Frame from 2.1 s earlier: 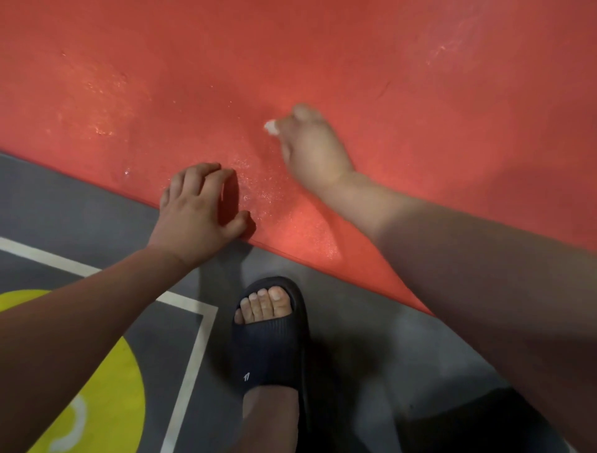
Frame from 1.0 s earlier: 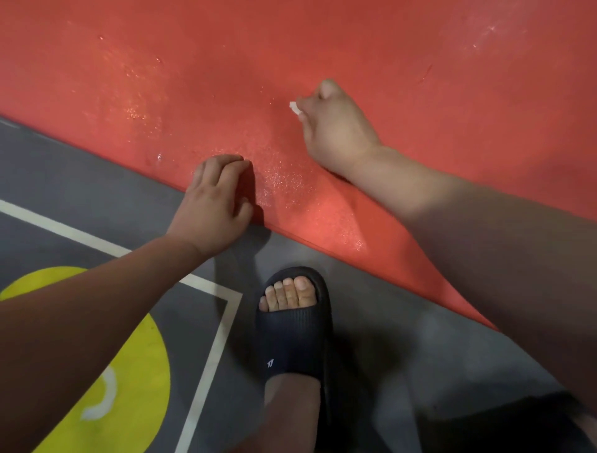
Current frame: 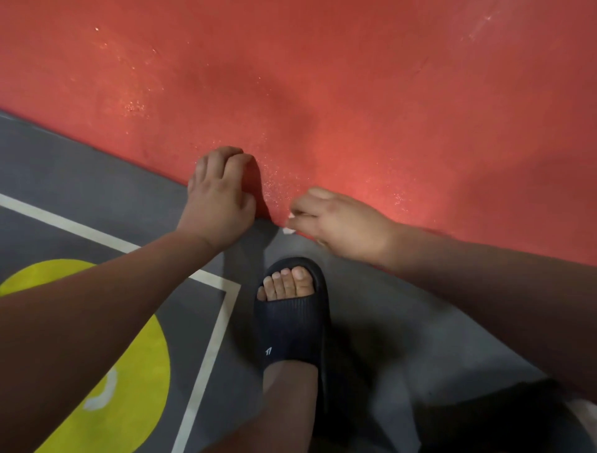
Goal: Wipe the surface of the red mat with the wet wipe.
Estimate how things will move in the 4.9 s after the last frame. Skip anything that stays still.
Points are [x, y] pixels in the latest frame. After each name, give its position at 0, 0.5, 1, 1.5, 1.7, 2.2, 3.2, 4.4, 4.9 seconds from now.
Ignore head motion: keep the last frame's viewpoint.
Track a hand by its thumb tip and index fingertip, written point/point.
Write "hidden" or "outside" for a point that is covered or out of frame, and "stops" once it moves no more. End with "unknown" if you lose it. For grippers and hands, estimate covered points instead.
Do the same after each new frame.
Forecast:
white wet wipe: [288, 229] [307, 238] [345, 238] [438, 146] [447, 99] [382, 110] [375, 48] [335, 134] [380, 125]
left hand: [241, 198]/[245, 161] [256, 198]/[265, 166] [299, 208]/[303, 176] [329, 190]/[327, 167] [336, 163]/[334, 143] [331, 73]/[331, 48] [315, 45]/[312, 24] [310, 49]/[312, 24] [333, 30]/[325, 21]
right hand: [303, 226]/[292, 225] [320, 241]/[306, 234] [364, 246]/[350, 228] [450, 152]/[440, 143] [464, 105]/[450, 93] [398, 118]/[384, 108] [386, 57]/[376, 48] [350, 125]/[338, 122] [395, 122]/[380, 121]

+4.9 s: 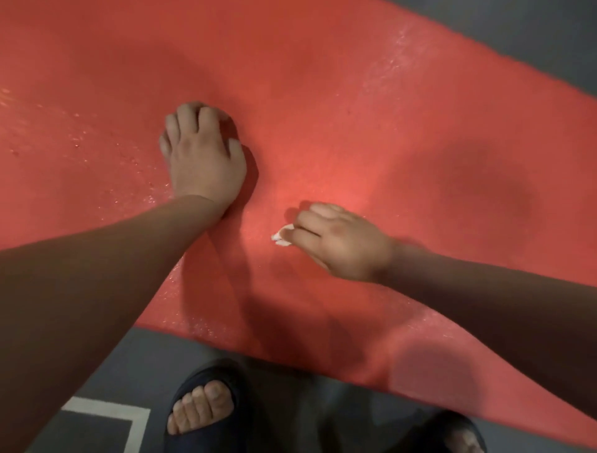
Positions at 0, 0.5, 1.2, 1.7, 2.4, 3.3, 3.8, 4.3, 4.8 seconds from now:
white wet wipe: [283, 236] [365, 93] [342, 78] [347, 50] [354, 45] [315, 39] outside outside [360, 28]
left hand: [226, 140]/[220, 126] [289, 101]/[276, 79] stops
right hand: [295, 237]/[284, 228] [376, 104]/[370, 96] [352, 82]/[350, 86] [355, 64]/[346, 59] [352, 50]/[347, 44] [323, 42]/[321, 46] outside/[336, 3] outside/[351, 6] [368, 27]/[363, 32]

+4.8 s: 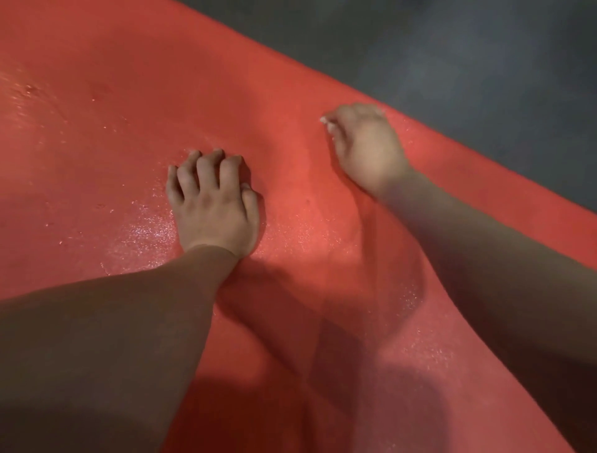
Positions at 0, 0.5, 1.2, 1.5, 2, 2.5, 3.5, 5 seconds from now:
white wet wipe: [325, 121] [312, 193] [284, 296] [268, 412] hidden hidden [34, 262] [212, 216]
left hand: [242, 189]/[230, 163] [240, 189]/[228, 167] [186, 276]/[183, 259] [193, 429]/[187, 441] unknown
right hand: [332, 123]/[328, 123] [314, 201]/[311, 194] [293, 306]/[286, 282] [286, 426]/[270, 398] unknown

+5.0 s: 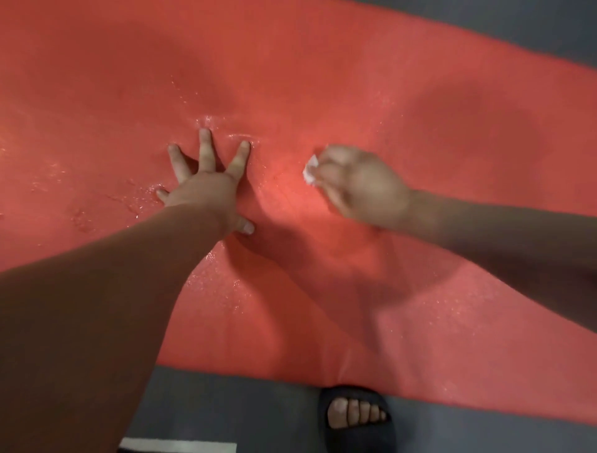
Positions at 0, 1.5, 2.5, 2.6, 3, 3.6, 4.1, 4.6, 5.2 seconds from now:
white wet wipe: [311, 169] [347, 126] [265, 136] [248, 196] [247, 161] [234, 192] [224, 219] [217, 230] [245, 226]
left hand: [250, 234]/[249, 144] [250, 234]/[249, 143] [250, 233]/[195, 137] [250, 232]/[194, 136] [252, 234]/[194, 134] [236, 247]/[177, 149] [209, 263]/[174, 156] [204, 260]/[171, 154] [204, 262]/[170, 154]
right hand: [317, 179]/[310, 179] [347, 138]/[349, 130] [266, 151]/[266, 143] [254, 209]/[255, 200] [252, 179]/[248, 168] [246, 203]/[231, 188] [248, 225]/[226, 215] [237, 232]/[218, 225] [258, 227]/[250, 220]

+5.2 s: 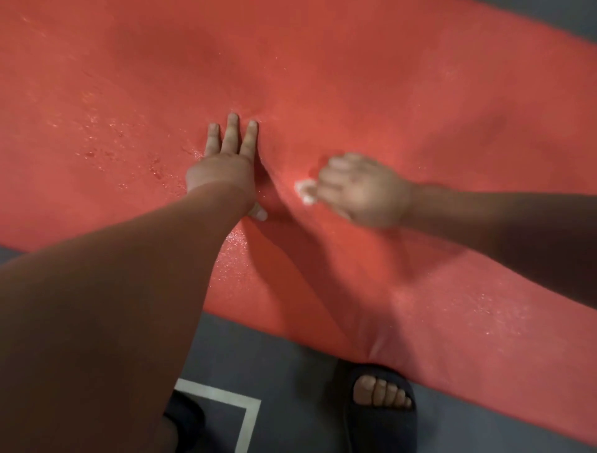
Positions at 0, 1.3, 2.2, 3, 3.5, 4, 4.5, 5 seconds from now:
white wet wipe: [305, 191] [389, 110] [394, 12] outside outside outside outside [353, 57]
left hand: [260, 221]/[248, 115] [324, 151]/[289, 45] [328, 152]/[291, 43] [323, 150]/[286, 45] [323, 150]/[288, 44] stops
right hand: [318, 194]/[310, 188] [394, 121]/[389, 118] [399, 20]/[399, 26] outside outside outside outside/[346, 6] [362, 66]/[360, 71]

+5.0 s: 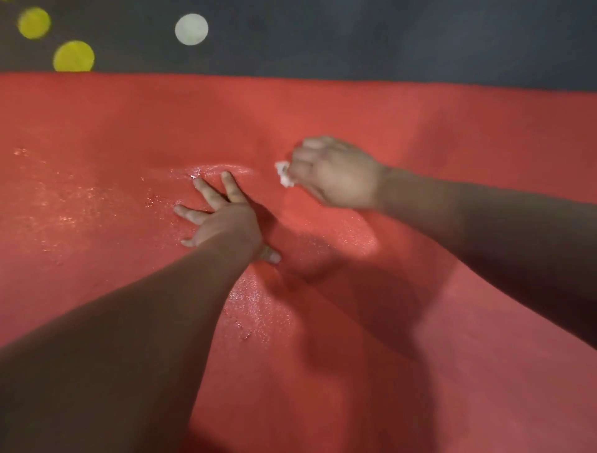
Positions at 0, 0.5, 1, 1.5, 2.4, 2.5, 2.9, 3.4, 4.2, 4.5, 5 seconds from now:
white wet wipe: [284, 173] [263, 184] [300, 210] [328, 202] [396, 114] [394, 121] [402, 88] [287, 293] [331, 279] [411, 192] [397, 227]
left hand: [279, 263]/[224, 170] [277, 263]/[226, 171] [278, 269]/[227, 188] [267, 296]/[226, 205] [263, 300]/[228, 200] [264, 299]/[229, 200] [261, 302]/[229, 199] [261, 306]/[233, 204] [263, 301]/[231, 206] [264, 302]/[230, 206] [264, 305]/[230, 212]
right hand: [295, 179]/[295, 180] [277, 194]/[267, 191] [309, 224]/[306, 221] [343, 214]/[340, 208] [403, 124]/[402, 128] [396, 124]/[401, 128] [415, 99]/[405, 99] [301, 300]/[289, 290] [341, 289]/[325, 274] [420, 204]/[419, 202] [404, 233]/[408, 231]

